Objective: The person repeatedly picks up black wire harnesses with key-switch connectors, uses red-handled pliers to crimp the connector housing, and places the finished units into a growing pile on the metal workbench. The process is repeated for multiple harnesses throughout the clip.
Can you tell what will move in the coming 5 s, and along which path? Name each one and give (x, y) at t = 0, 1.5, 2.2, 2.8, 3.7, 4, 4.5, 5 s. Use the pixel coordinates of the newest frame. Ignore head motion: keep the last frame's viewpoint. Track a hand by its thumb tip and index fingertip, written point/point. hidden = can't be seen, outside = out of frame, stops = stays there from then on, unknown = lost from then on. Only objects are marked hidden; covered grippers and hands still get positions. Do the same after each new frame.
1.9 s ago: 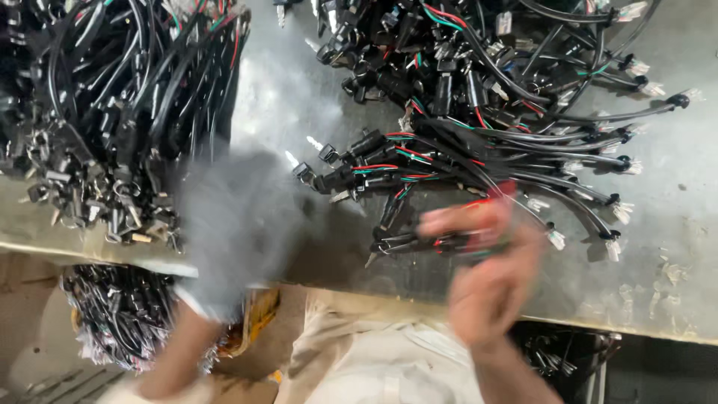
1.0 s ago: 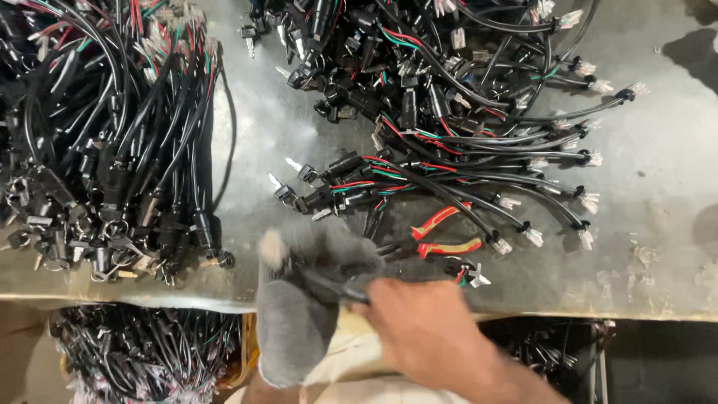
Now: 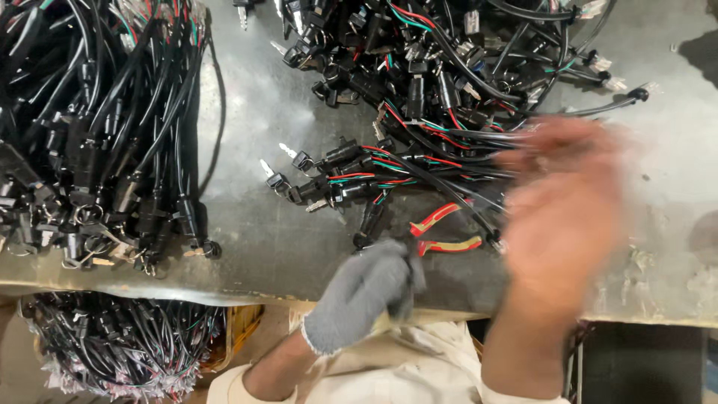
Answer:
red-handled pliers: (429, 236) (429, 236) (429, 236) (410, 239) (399, 249) (398, 249) (404, 260) (394, 258)
black key-switch wire harness: (449, 222) (345, 205) (320, 318) (320, 179) (408, 224) (412, 204) (412, 194) (412, 197)
left hand: (400, 270)/(422, 264) (378, 261)/(373, 229) (383, 353)/(393, 327) (344, 242)/(350, 210) (352, 252)/(365, 206) (378, 284)/(360, 214) (364, 264)/(354, 226) (371, 275)/(357, 220)
right hand: (607, 147)/(566, 116) (394, 266)/(387, 244) (401, 343)/(374, 300) (386, 276)/(405, 214) (390, 242)/(405, 231) (393, 261)/(390, 235) (401, 263)/(406, 249) (387, 262)/(395, 246)

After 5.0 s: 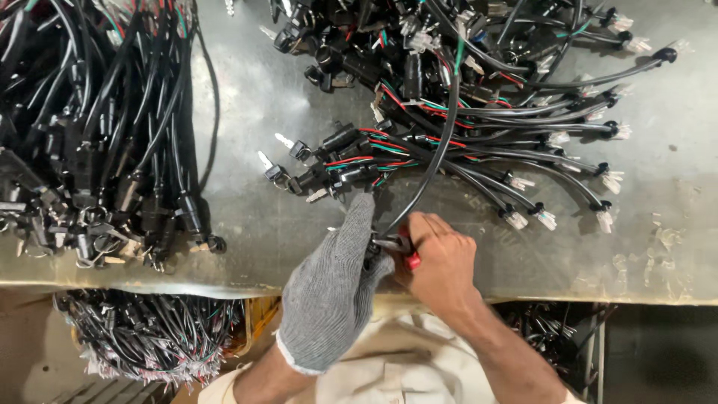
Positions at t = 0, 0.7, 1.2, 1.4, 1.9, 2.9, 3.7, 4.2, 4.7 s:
red-handled pliers: (407, 248) (408, 228) (428, 221) stops
black key-switch wire harness: (424, 185) (324, 136) (248, 99) stops
black key-switch wire harness: (417, 149) (417, 149) (428, 171) (464, 214) (367, 315) (559, 354) (361, 262) (346, 234) (337, 238)
left hand: (384, 269)/(366, 212) (288, 224)/(265, 184) (358, 202)/(334, 132) (416, 287)/(409, 248) (388, 254)/(400, 225) (494, 345)/(496, 326) (407, 269)/(387, 236) (411, 262)/(400, 228) (400, 253)/(395, 241)
right hand: (400, 252)/(408, 235) (378, 245)/(410, 210) (453, 192)/(450, 174) (506, 178)/(520, 148) (331, 367)/(316, 354) outside/(711, 347) (427, 256)/(418, 223) (422, 259)/(415, 230) (412, 262)/(404, 230)

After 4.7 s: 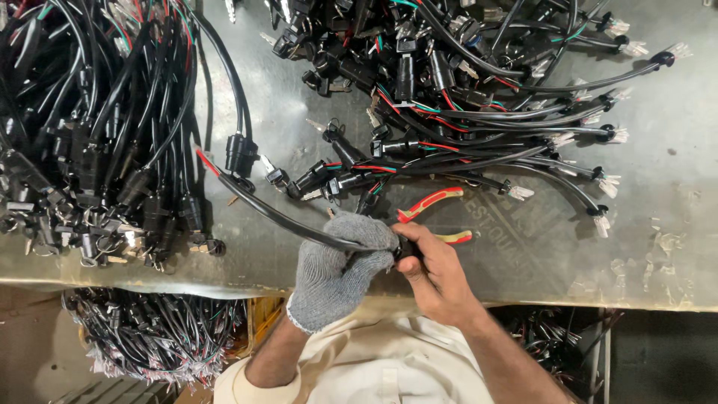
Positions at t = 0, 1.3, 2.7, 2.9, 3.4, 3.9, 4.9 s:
red-handled pliers: (418, 223) (418, 223) (432, 250) (430, 246) (425, 257) (412, 258) (451, 223)
black key-switch wire harness: (325, 239) (331, 260) (452, 231) (447, 219) (431, 195) (435, 196) (285, 81)
left hand: (388, 255)/(383, 242) (391, 282)/(398, 272) (411, 297)/(394, 214) (408, 292)/(389, 214) (370, 265)/(368, 220) (395, 289)/(380, 221) (330, 205)/(309, 150)
right hand: (402, 264)/(396, 232) (416, 294)/(380, 285) (426, 245)/(431, 231) (413, 261)/(415, 236) (420, 264)/(423, 245) (404, 259)/(415, 242) (446, 164)/(433, 143)

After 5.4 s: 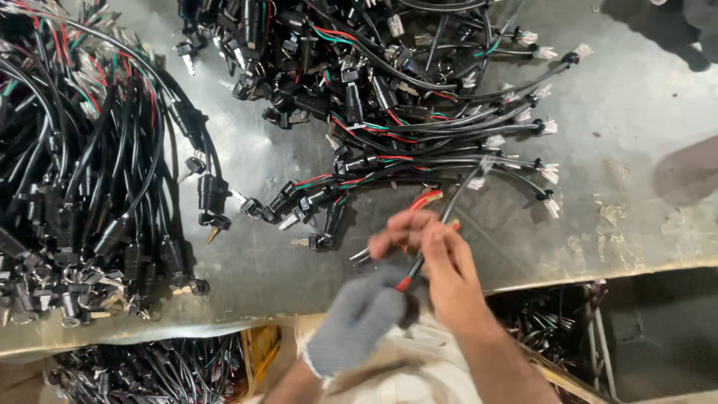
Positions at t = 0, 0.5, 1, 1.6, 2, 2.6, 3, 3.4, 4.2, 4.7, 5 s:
red-handled pliers: (417, 215) (417, 215) (417, 215) (417, 215) (417, 215) (417, 215) (417, 215) (417, 215) (417, 215) (412, 250) (396, 252)
black key-switch wire harness: (424, 256) (367, 306) (403, 255) (466, 293) (309, 236) (289, 266) (326, 207) (316, 234) (313, 187) (395, 220) (405, 224)
left hand: (398, 297)/(408, 296) (270, 238)/(311, 215) (401, 284)/(394, 236) (426, 325)/(423, 326) (355, 256)/(351, 241) (381, 273)/(350, 221) (384, 263)/(366, 222) (383, 285)/(388, 246) (330, 256)/(346, 231) (348, 275)/(371, 249) (350, 268)/(355, 231)
right hand: (464, 232)/(419, 232) (364, 328)/(365, 303) (445, 296)/(417, 270) (659, 168)/(612, 210) (374, 278)/(363, 268) (406, 262)/(388, 235) (402, 260)/(393, 246) (391, 276)/(368, 259) (384, 285)/(382, 219) (409, 262)/(390, 241) (398, 252)/(400, 232)

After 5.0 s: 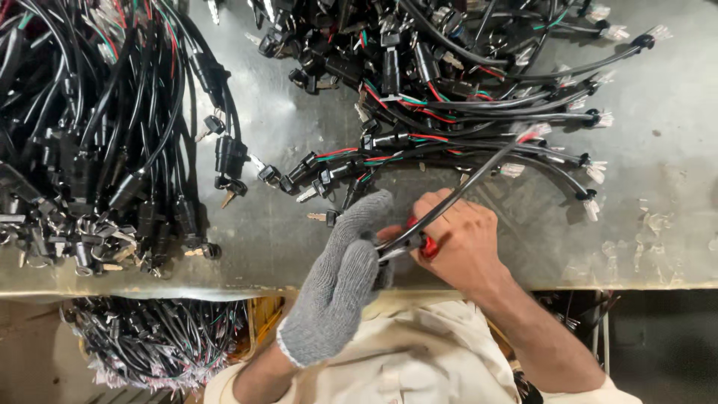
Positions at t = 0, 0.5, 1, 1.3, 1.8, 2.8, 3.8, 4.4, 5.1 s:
red-handled pliers: (418, 238) (421, 246) (417, 254) (419, 253) (408, 234) (440, 206) stops
black key-switch wire harness: (438, 211) (430, 192) (438, 185) (447, 219) (426, 194) (194, 106) stops
black key-switch wire harness: (422, 156) (422, 156) (422, 156) (422, 156) (422, 156) (454, 197) (371, 216) (571, 346) (437, 179)
left hand: (370, 251)/(378, 211) (396, 269)/(372, 212) (365, 262)/(377, 217) (397, 298)/(393, 229) (382, 246)/(363, 186) (426, 288)/(421, 229) (383, 242)/(399, 220) (467, 321)/(471, 298) (377, 231)/(412, 252)
right hand: (417, 237)/(423, 216) (409, 256)/(415, 231) (400, 269)/(416, 241) (408, 266)/(412, 232) (413, 243)/(417, 218) (530, 199)/(502, 193) (402, 248)/(399, 223) outside/(689, 294) (597, 103)/(504, 115)

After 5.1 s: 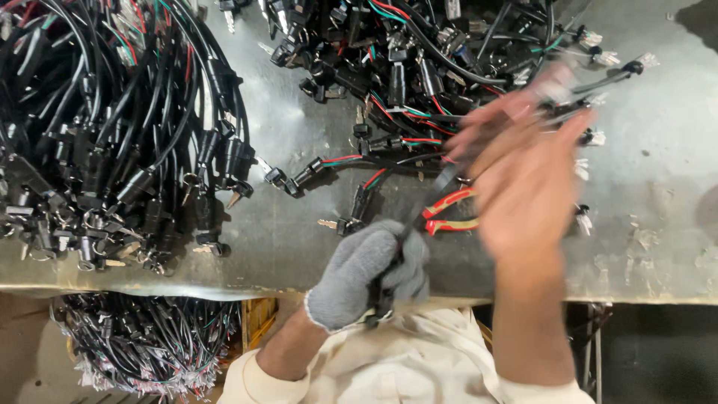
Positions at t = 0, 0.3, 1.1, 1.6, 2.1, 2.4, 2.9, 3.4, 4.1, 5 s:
red-handled pliers: (439, 215) (439, 215) (439, 215) (439, 215) (439, 215) (439, 215) (438, 222) (424, 245) (421, 252) (425, 268)
black key-switch wire harness: (440, 189) (333, 233) (327, 236) (363, 194) (348, 260) (390, 183) (389, 183) (452, 222) (442, 206) (444, 204)
left hand: (383, 234)/(416, 256) (383, 241)/(375, 215) (401, 265)/(374, 225) (415, 266)/(422, 226) (410, 303)/(415, 283) (410, 253)/(414, 222) (375, 255)/(383, 235) (381, 259)/(392, 224) (403, 288)/(383, 228) (392, 278)/(378, 220)
right hand: (591, 123)/(505, 130) (405, 266)/(404, 239) (426, 264)/(409, 233) (420, 261)/(408, 257) (429, 307)/(400, 282) (426, 255)/(428, 235) (427, 249)/(448, 215) (408, 252)/(418, 231) (404, 265)/(410, 239) (413, 278)/(427, 257)

